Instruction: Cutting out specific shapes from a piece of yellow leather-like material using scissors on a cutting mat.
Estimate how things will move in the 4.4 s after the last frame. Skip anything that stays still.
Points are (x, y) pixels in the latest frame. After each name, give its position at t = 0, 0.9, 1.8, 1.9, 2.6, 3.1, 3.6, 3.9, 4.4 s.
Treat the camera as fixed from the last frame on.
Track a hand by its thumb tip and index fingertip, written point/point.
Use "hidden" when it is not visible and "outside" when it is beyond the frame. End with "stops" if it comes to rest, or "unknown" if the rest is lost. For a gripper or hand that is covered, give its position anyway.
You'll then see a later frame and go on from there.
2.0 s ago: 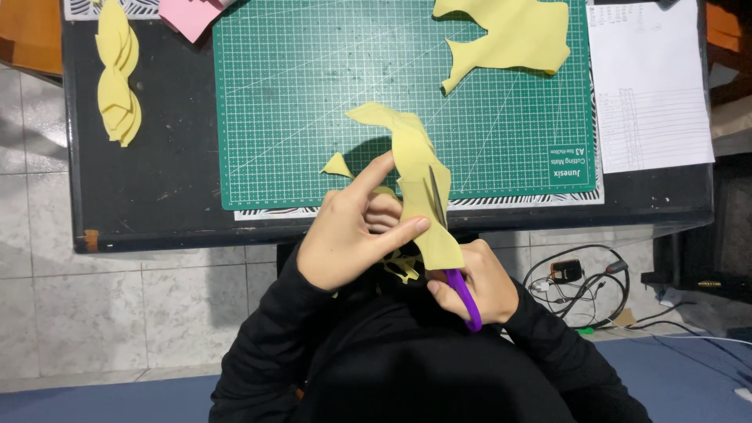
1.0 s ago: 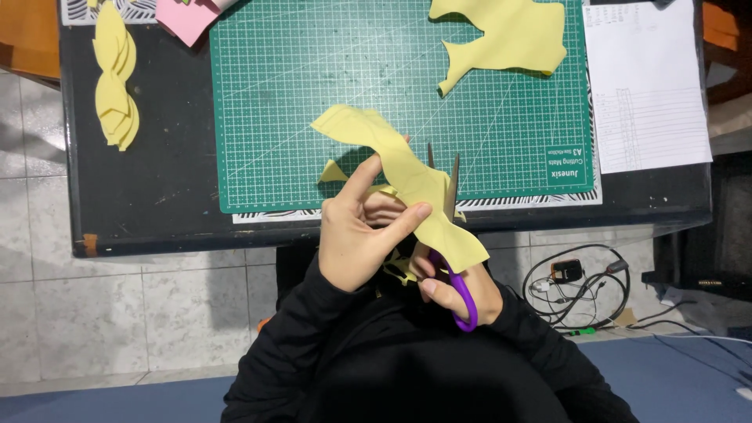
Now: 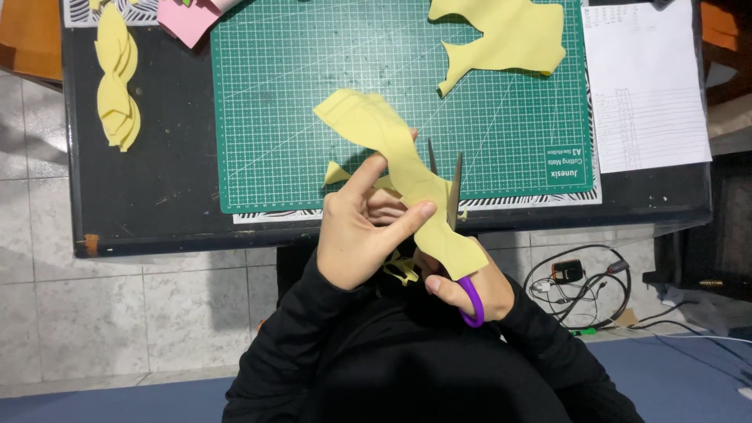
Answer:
yellow leather bow piece: (423, 200) (426, 206) (425, 206) (428, 206) (429, 206) (435, 204) (416, 201) (400, 204) (390, 212)
yellow leather offcut with thin tail: hidden hidden hidden hidden hidden hidden (449, 132) (452, 157) (453, 178)
left hand: (430, 214)/(407, 139) (430, 212)/(409, 155) (427, 221)/(413, 153) (428, 225)/(416, 155) (429, 227)/(421, 153) (434, 220)/(421, 136) (424, 210)/(423, 211) (414, 210)/(410, 215) (407, 223)/(404, 234)
right hand: (429, 284)/(433, 276) (445, 288)/(438, 264) (450, 290)/(454, 279) (447, 289)/(453, 273) (450, 289)/(466, 283) (449, 280)/(465, 280) (421, 273)/(443, 273) (430, 284)/(458, 276) (464, 297)/(482, 269)

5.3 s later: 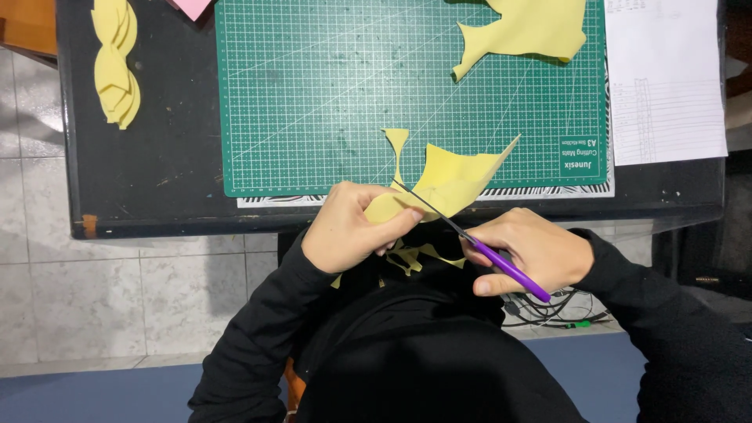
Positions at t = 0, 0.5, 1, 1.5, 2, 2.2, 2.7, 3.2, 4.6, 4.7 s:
purple-handled scissors: (468, 239) (467, 237) (464, 238) (463, 238) (449, 240) (448, 242) (446, 241) (445, 238) (483, 188) (486, 184)
yellow leather bow piece: (397, 206) (397, 207) (399, 211) (399, 210) (414, 218) (417, 218) (420, 222) (419, 219) (401, 189) (409, 181)
yellow leather offcut with thin tail: (462, 174) (463, 174) (463, 174) (463, 175) (470, 173) (471, 174) (466, 171) (467, 168) (487, 136) (487, 136)
left hand: (412, 217)/(421, 214) (416, 216)/(411, 233) (420, 221)/(413, 239) (421, 213)/(419, 233) (430, 218)/(434, 231) (431, 218)/(435, 231) (434, 220)/(438, 235) (433, 219)/(436, 236) (416, 211)/(403, 152) (414, 201)/(399, 151)
right hand: (472, 295)/(496, 264) (474, 293)/(501, 268) (471, 294)/(497, 268) (465, 290)/(495, 268) (446, 298)/(453, 284) (441, 299)/(444, 288) (435, 292)/(441, 290) (431, 288)/(443, 286) (441, 218)/(463, 216) (438, 217)/(460, 217)

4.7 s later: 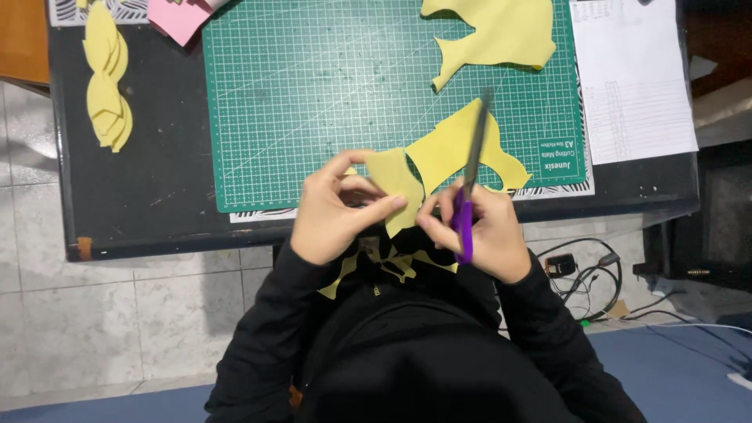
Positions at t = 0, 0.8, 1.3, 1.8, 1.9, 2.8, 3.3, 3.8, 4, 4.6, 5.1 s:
purple-handled scissors: (468, 188) (432, 225) (424, 220) (428, 221) (428, 221) (435, 222) (437, 223) (436, 221) (440, 221) (446, 223) (448, 220)
yellow leather bow piece: (396, 188) (379, 126) (393, 132) (398, 135) (399, 134) (411, 144) (410, 146) (417, 151) (418, 151) (425, 152) (430, 158)
left hand: (402, 207)/(385, 161) (390, 172)/(391, 162) (406, 178)/(407, 172) (405, 179)/(407, 176) (405, 180)/(407, 177) (414, 194)/(418, 193) stops
right hand: (426, 221)/(446, 221) (416, 285)/(410, 261) (404, 281)/(403, 255) (406, 279)/(409, 258) (405, 278)/(411, 260) (416, 284)/(416, 259) (419, 283)/(434, 267) (422, 280)/(433, 257) (424, 280)/(440, 260) (432, 282)/(453, 261) (435, 279)/(454, 258)

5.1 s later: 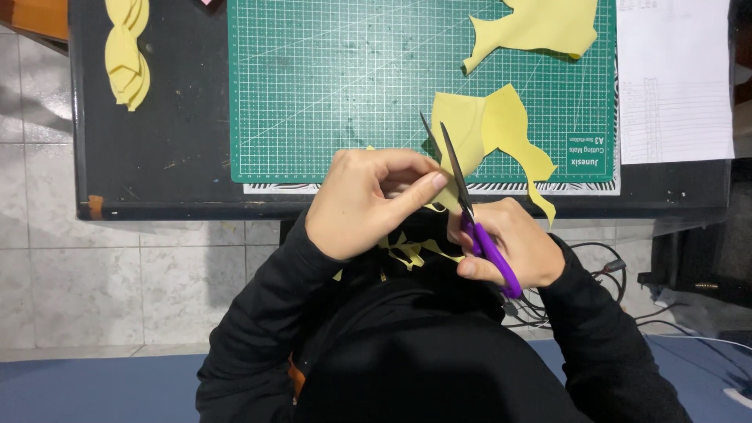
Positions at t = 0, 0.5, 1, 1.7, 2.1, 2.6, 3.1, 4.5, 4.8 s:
yellow leather bow piece: (457, 145) (461, 151) (462, 151) (457, 158) (457, 166) (453, 167) (452, 168) (464, 174) (464, 174)
left hand: (436, 177)/(441, 183) (436, 184)/(444, 186) (440, 184)/(443, 191) (441, 172)/(444, 171) (444, 178)/(445, 180) (443, 181)/(443, 184) (441, 163)/(440, 155) (451, 166)/(455, 164) (452, 166)/(453, 161)
right hand: (450, 272)/(470, 252) (451, 275)/(470, 250) (451, 271)/(472, 251) (444, 272)/(466, 253) (437, 271)/(446, 258) (431, 265)/(454, 260) (434, 270)/(450, 258) (450, 263)/(435, 245) (446, 261)/(439, 230)

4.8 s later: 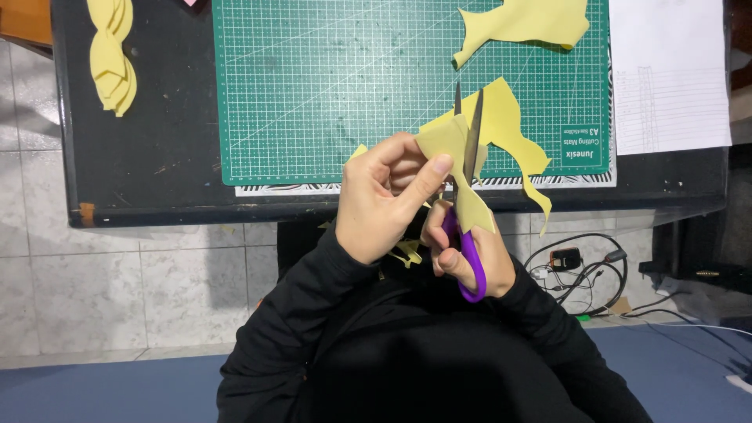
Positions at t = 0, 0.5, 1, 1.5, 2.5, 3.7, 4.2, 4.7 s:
purple-handled scissors: (464, 200) (468, 198) (470, 201) (470, 200) (449, 240) (488, 162) (447, 227) (445, 221)
yellow leather bow piece: (457, 168) (458, 174) (454, 176) (454, 185) (419, 231) (391, 192) (382, 174) (386, 179)
left hand: (445, 160)/(447, 155) (445, 169)/(451, 167) (445, 166)/(447, 165) (448, 168)/(451, 179) (414, 219)/(418, 231) (424, 208)/(422, 185) (406, 178)/(405, 178) (417, 186)/(412, 185)
right hand: (441, 257)/(434, 225) (451, 265)/(442, 248) (444, 261)/(458, 255) (455, 265)/(457, 255) (434, 311)/(457, 294) (437, 199)/(442, 200) (433, 295)/(438, 259) (428, 289)/(435, 254)

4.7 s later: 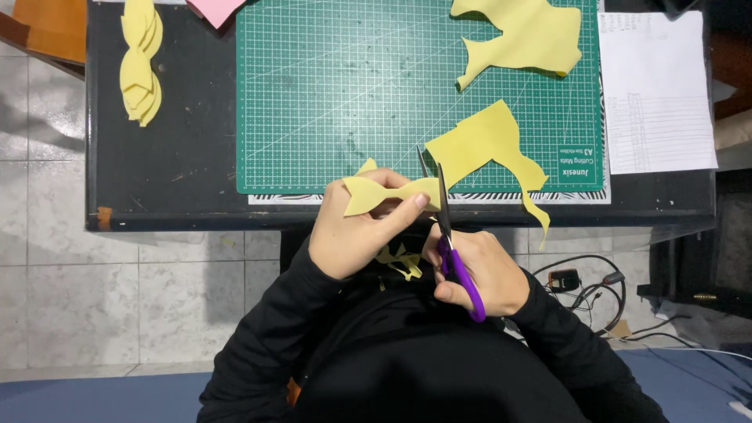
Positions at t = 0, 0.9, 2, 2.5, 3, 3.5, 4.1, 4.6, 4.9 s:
purple-handled scissors: (447, 235) (453, 236) (454, 237) (449, 224) (446, 227) (414, 249) (387, 256) (472, 219) (519, 203)
yellow leather bow piece: (392, 194) (402, 202) (407, 207) (414, 212) (412, 215) (376, 243) (349, 263) (271, 251) (138, 133)
left hand: (421, 200)/(417, 200) (433, 207)/(432, 208) (439, 198)/(436, 199) (435, 196)/(434, 198) (436, 196)/(435, 195) (395, 221)/(399, 221) (370, 242)/(370, 247) (282, 231)/(289, 230) (152, 132)/(128, 103)
right hand: (431, 297)/(437, 266) (435, 300)/(445, 271) (435, 297)/(448, 274) (422, 283)/(427, 270) (417, 276)/(430, 272) (390, 302)/(415, 288) (372, 314)/(398, 298) (423, 251)/(445, 251) (464, 228)/(483, 228)

